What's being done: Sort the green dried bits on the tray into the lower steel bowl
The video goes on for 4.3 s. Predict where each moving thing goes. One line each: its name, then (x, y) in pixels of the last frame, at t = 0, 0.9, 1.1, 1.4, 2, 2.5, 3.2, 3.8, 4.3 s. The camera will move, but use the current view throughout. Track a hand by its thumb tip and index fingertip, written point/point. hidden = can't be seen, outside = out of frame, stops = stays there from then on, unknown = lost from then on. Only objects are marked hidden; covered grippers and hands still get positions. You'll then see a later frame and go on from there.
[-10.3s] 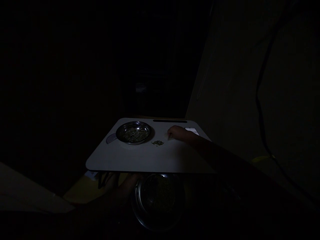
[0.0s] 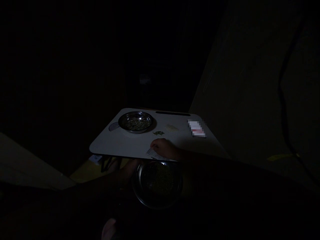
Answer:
small shiny flat scraper: (151, 152) (168, 135) (163, 134) (161, 133) (158, 132) (158, 132) (154, 131) (157, 133) (157, 133)
right hand: (154, 148)/(150, 149) (170, 133)/(167, 133) (166, 132)/(164, 132) (163, 132)/(161, 132) (161, 131)/(160, 131) (160, 130)/(160, 131) (156, 131)/(154, 131) (158, 133)/(156, 133) (158, 132)/(157, 133)

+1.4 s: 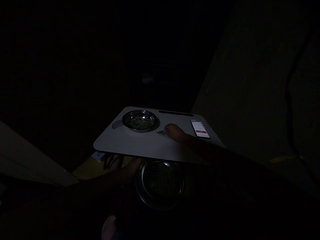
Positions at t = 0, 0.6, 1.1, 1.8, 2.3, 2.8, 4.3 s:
small shiny flat scraper: (164, 133) (161, 131) (160, 131) (157, 130) (160, 133) (160, 132) hidden
right hand: (166, 131)/(164, 132) (164, 131)/(163, 131) (163, 129)/(162, 130) (159, 130)/(157, 130) (161, 133)/(159, 132) (161, 132)/(160, 132) unknown

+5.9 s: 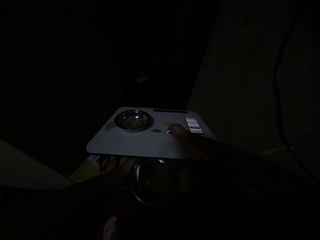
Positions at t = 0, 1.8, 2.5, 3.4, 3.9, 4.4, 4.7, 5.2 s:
small shiny flat scraper: (170, 133) (160, 134) (160, 132) stops
right hand: (169, 132)/(168, 132) (164, 136)/(161, 134) (163, 133)/(160, 130) stops

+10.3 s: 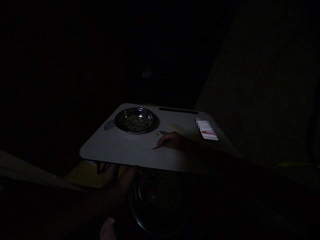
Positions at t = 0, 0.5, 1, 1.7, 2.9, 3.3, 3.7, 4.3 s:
small shiny flat scraper: (156, 147) (172, 132) (167, 144) (173, 151) (157, 165) (170, 141) (166, 135) (165, 133)
right hand: (162, 146)/(159, 147) (177, 133)/(174, 134) (173, 144)/(169, 141) (180, 153)/(176, 148) (164, 167)/(157, 160) (176, 142)/(172, 138) (173, 136)/(168, 132) (170, 135)/(166, 132)

